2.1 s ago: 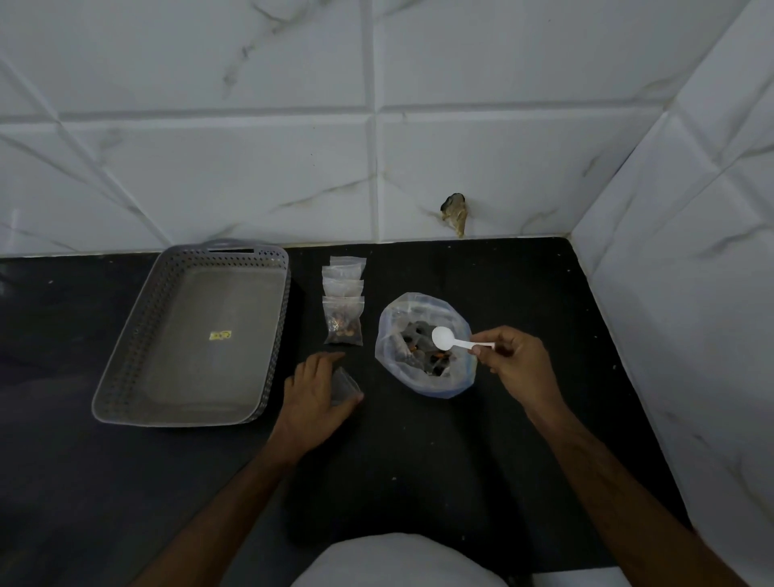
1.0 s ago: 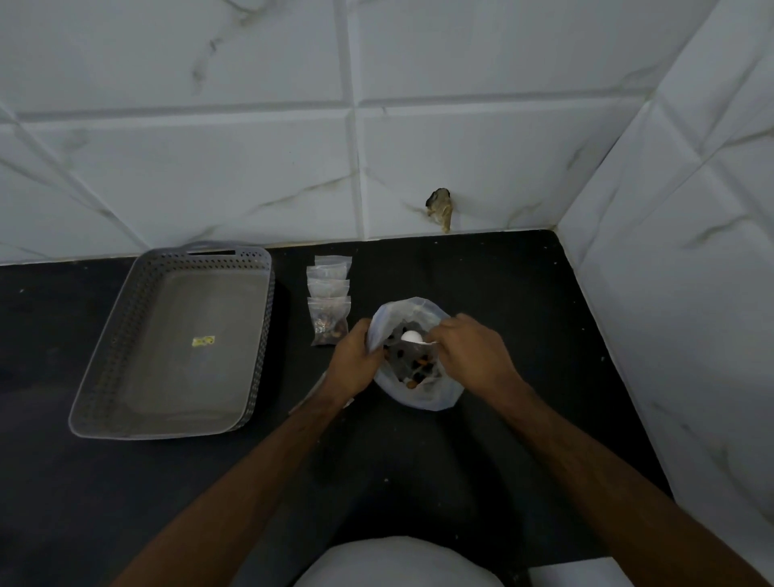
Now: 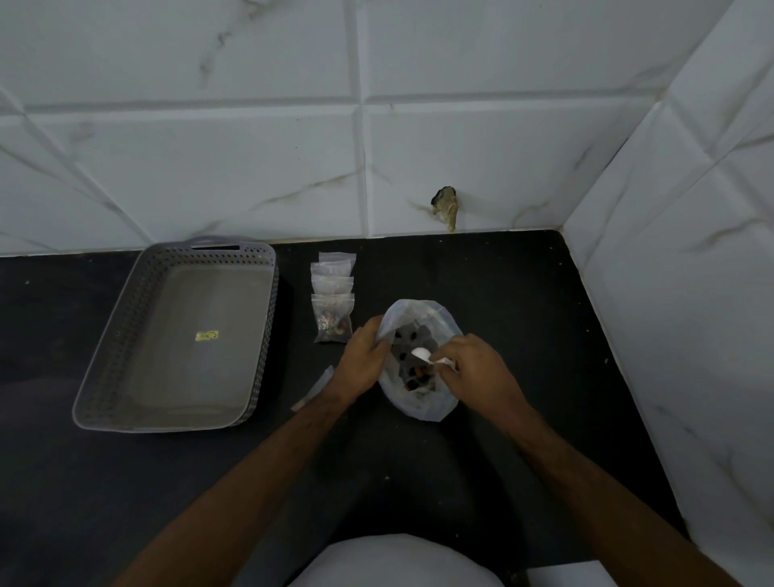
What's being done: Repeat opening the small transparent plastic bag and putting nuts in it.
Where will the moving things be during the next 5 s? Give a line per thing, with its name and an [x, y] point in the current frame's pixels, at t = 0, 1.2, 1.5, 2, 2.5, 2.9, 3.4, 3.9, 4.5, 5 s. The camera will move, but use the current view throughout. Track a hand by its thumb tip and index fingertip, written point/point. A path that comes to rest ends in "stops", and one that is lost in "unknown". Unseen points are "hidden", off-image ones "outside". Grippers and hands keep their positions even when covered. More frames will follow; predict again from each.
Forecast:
white plastic measuring spoon: [429, 357] [422, 369] [422, 367] [430, 355] [416, 349] [390, 357] [360, 349] [356, 339] [429, 337] [404, 369]
large blue-zip plastic bag of nuts: [418, 359] [422, 352] [426, 354] [425, 353] [398, 368] stops
small transparent zip bag: [316, 389] [316, 389] [316, 389] [316, 389] [330, 405] [327, 394] [325, 377] [329, 356] [324, 366] [337, 361]
left hand: [388, 337]/[395, 324] [388, 376]/[385, 358] [397, 375]/[393, 355] [399, 360]/[386, 338] [330, 393]/[333, 354] [343, 404]/[330, 374] [359, 369]/[348, 342] [369, 347]/[354, 323] [360, 358]/[344, 332] [375, 355]/[358, 329]
right hand: [437, 367]/[429, 359] [433, 374]/[423, 372] [438, 370]/[428, 368] [454, 359]/[445, 354] [443, 353]/[435, 349] [422, 357]/[411, 355] [397, 343]/[386, 339] [396, 340]/[385, 332] [461, 334]/[450, 329] [451, 343]/[443, 341]

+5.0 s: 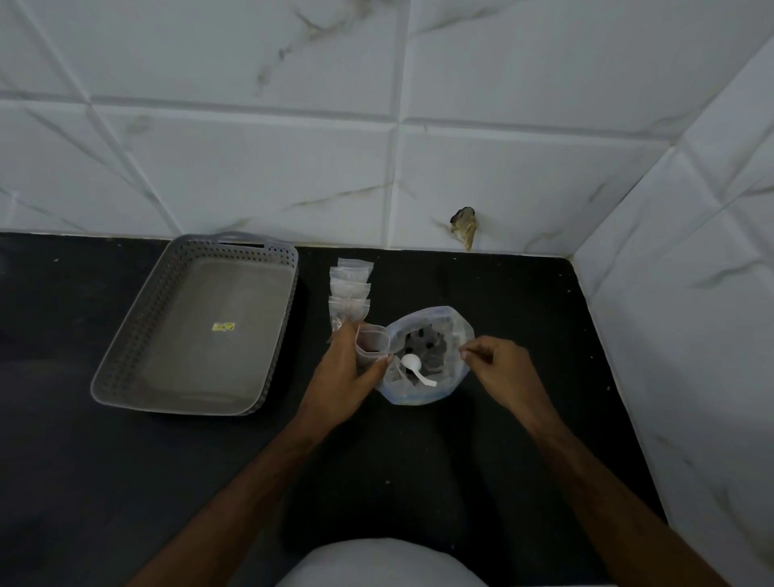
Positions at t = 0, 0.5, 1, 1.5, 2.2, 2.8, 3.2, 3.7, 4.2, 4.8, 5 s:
small transparent zip bag: [373, 347] [393, 334] [398, 320] [407, 318] [396, 320] [394, 326] [403, 315] [385, 292] [362, 292] stops
left hand: [391, 357]/[377, 331] [413, 344]/[395, 322] [390, 306]/[385, 310] [402, 303]/[395, 305] [389, 299]/[391, 294] [388, 296]/[390, 290] [395, 289]/[398, 289] [361, 269]/[374, 272] [332, 264]/[345, 273] [367, 275]/[361, 282] [364, 272]/[370, 272]
right hand: [462, 354]/[455, 350] [404, 340]/[404, 331] [420, 317]/[418, 301] [414, 304]/[413, 300] [418, 304]/[414, 291] [413, 300]/[410, 299] [415, 290]/[413, 290] [397, 271]/[410, 269] [388, 265]/[390, 264] [375, 274]/[375, 268] [380, 272]/[382, 270]

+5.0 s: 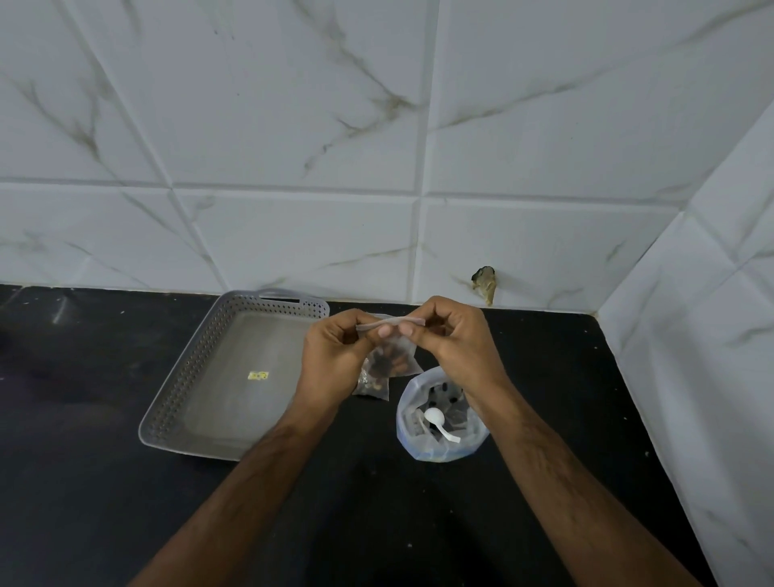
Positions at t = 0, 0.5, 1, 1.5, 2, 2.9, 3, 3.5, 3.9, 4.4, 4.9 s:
small transparent zip bag: [391, 347] [393, 338] [404, 334] [408, 336] [395, 331] [394, 336] [396, 336] [375, 351] [370, 376] [374, 381] [371, 383]
left hand: [388, 327]/[394, 327] [378, 323]/[373, 319] [376, 320]/[384, 318] [387, 319]/[386, 318] [390, 314]/[384, 311] [380, 322]/[382, 323] [376, 324]/[379, 325] [351, 343]/[356, 342] [348, 366]/[352, 364] [353, 368]/[356, 362] [352, 365]/[353, 356]
right hand: [402, 327]/[404, 325] [401, 326]/[402, 317] [402, 320]/[404, 321] [399, 319]/[401, 317] [415, 315]/[419, 312] [416, 322]/[424, 320] [417, 324]/[423, 320] [398, 348]/[400, 344] [390, 377]/[392, 372] [396, 368]/[393, 365] [405, 354]/[405, 351]

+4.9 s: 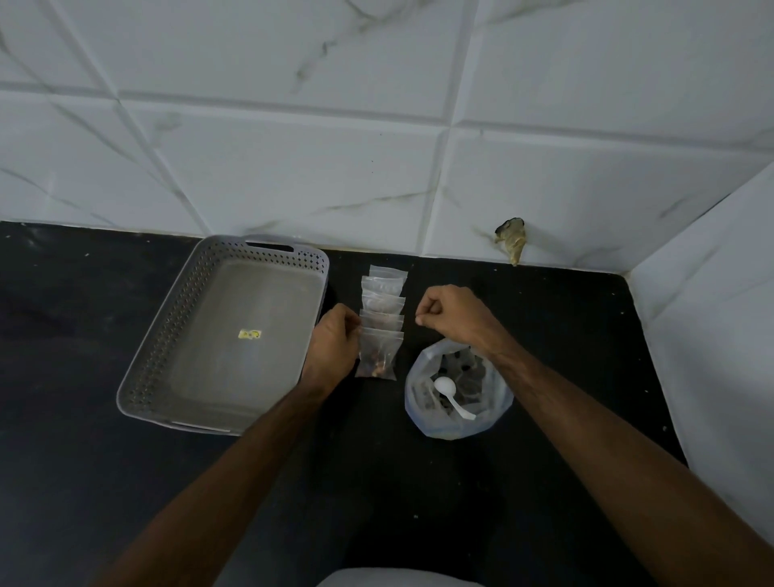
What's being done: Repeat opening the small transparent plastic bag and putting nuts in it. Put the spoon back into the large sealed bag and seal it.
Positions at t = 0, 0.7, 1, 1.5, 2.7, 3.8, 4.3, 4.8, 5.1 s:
white plastic measuring spoon: [452, 398] [456, 400] [497, 412] [545, 461] [596, 525] stops
large blue-zip plastic bag of nuts: [458, 389] [464, 385] [462, 386] [460, 384] [456, 435] [453, 410] [470, 404] [464, 382] [460, 376]
left hand: [356, 330]/[357, 319] [422, 388]/[424, 361] [422, 391]/[415, 357] [419, 392]/[409, 376] [423, 390]/[440, 381] [417, 354]/[412, 353] [417, 384]/[414, 372] [403, 345]/[402, 347] [405, 346]/[405, 352]
right hand: [417, 322]/[418, 318] [455, 402]/[464, 397] [500, 417]/[499, 420] [531, 466]/[529, 470] [472, 392]/[464, 397] [497, 411]/[490, 403] [513, 376]/[514, 372] [512, 370]/[518, 385] [512, 400]/[502, 387]

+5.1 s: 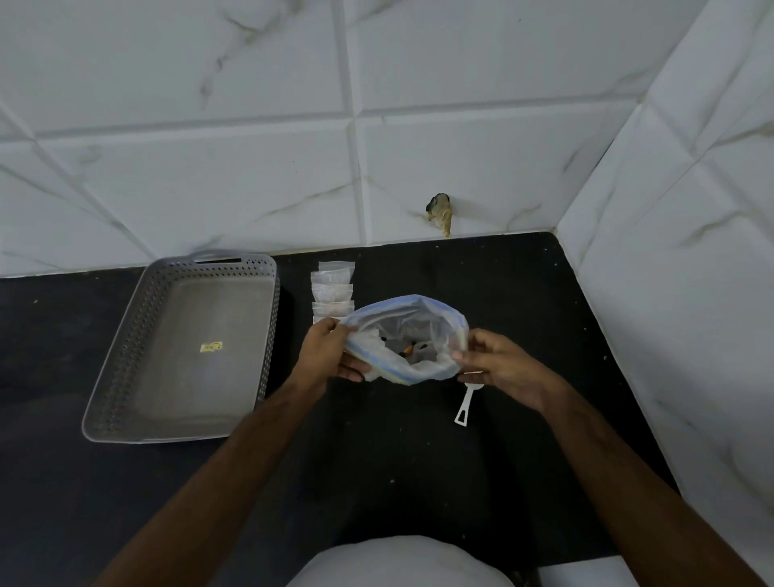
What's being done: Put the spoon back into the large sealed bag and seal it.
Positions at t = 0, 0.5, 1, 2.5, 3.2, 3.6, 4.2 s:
large blue-zip plastic bag of nuts: [406, 341] [413, 328] [415, 331] [421, 368] [421, 365] [411, 361] [419, 346]
left hand: [353, 324]/[356, 331] [357, 324]/[348, 312] [350, 315]/[351, 316] [391, 317]/[395, 347] [386, 320]/[377, 321] [360, 301]/[362, 331] [345, 316]/[344, 309]
right hand: [453, 352]/[447, 344] [455, 338]/[457, 327] [465, 321]/[463, 327] [442, 315]/[427, 339] [425, 328]/[446, 330] [457, 316]/[460, 324] [476, 323]/[475, 320]

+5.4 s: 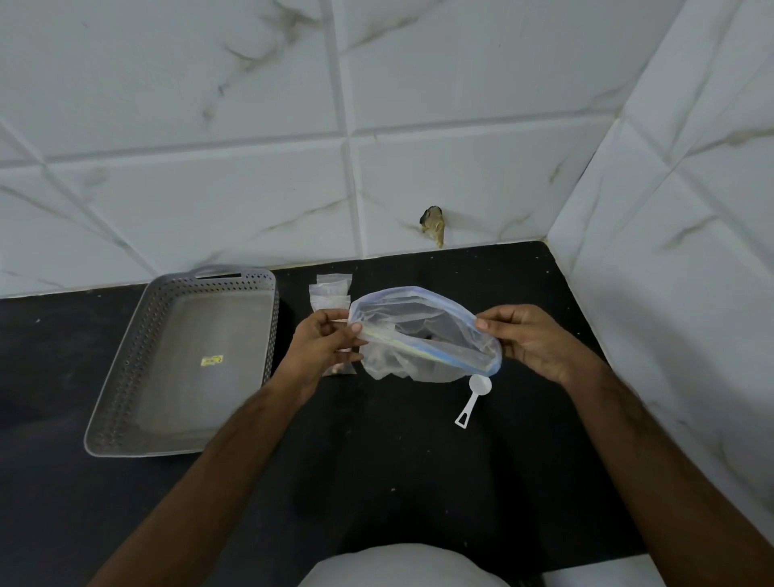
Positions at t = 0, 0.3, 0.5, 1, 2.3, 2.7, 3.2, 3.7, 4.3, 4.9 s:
large blue-zip plastic bag of nuts: [422, 336] [414, 354] [411, 354] [418, 346] [421, 324] [414, 339] [428, 334] [419, 360] [414, 362] [426, 366]
left hand: [359, 329]/[352, 321] [339, 338]/[340, 320] [340, 332]/[350, 322] [357, 322]/[353, 312] [356, 310]/[362, 304] [367, 297]/[360, 288] [359, 312]/[361, 306] [364, 329]/[362, 315] [341, 329]/[350, 298] [372, 337]/[372, 344]
right hand: [475, 327]/[468, 325] [475, 323]/[482, 314] [473, 324]/[480, 314] [479, 306]/[471, 324] [485, 329]/[491, 317] [479, 352]/[472, 347] [482, 316]/[480, 321] [484, 329]/[487, 321] [470, 333]/[458, 314] [455, 328]/[449, 319]

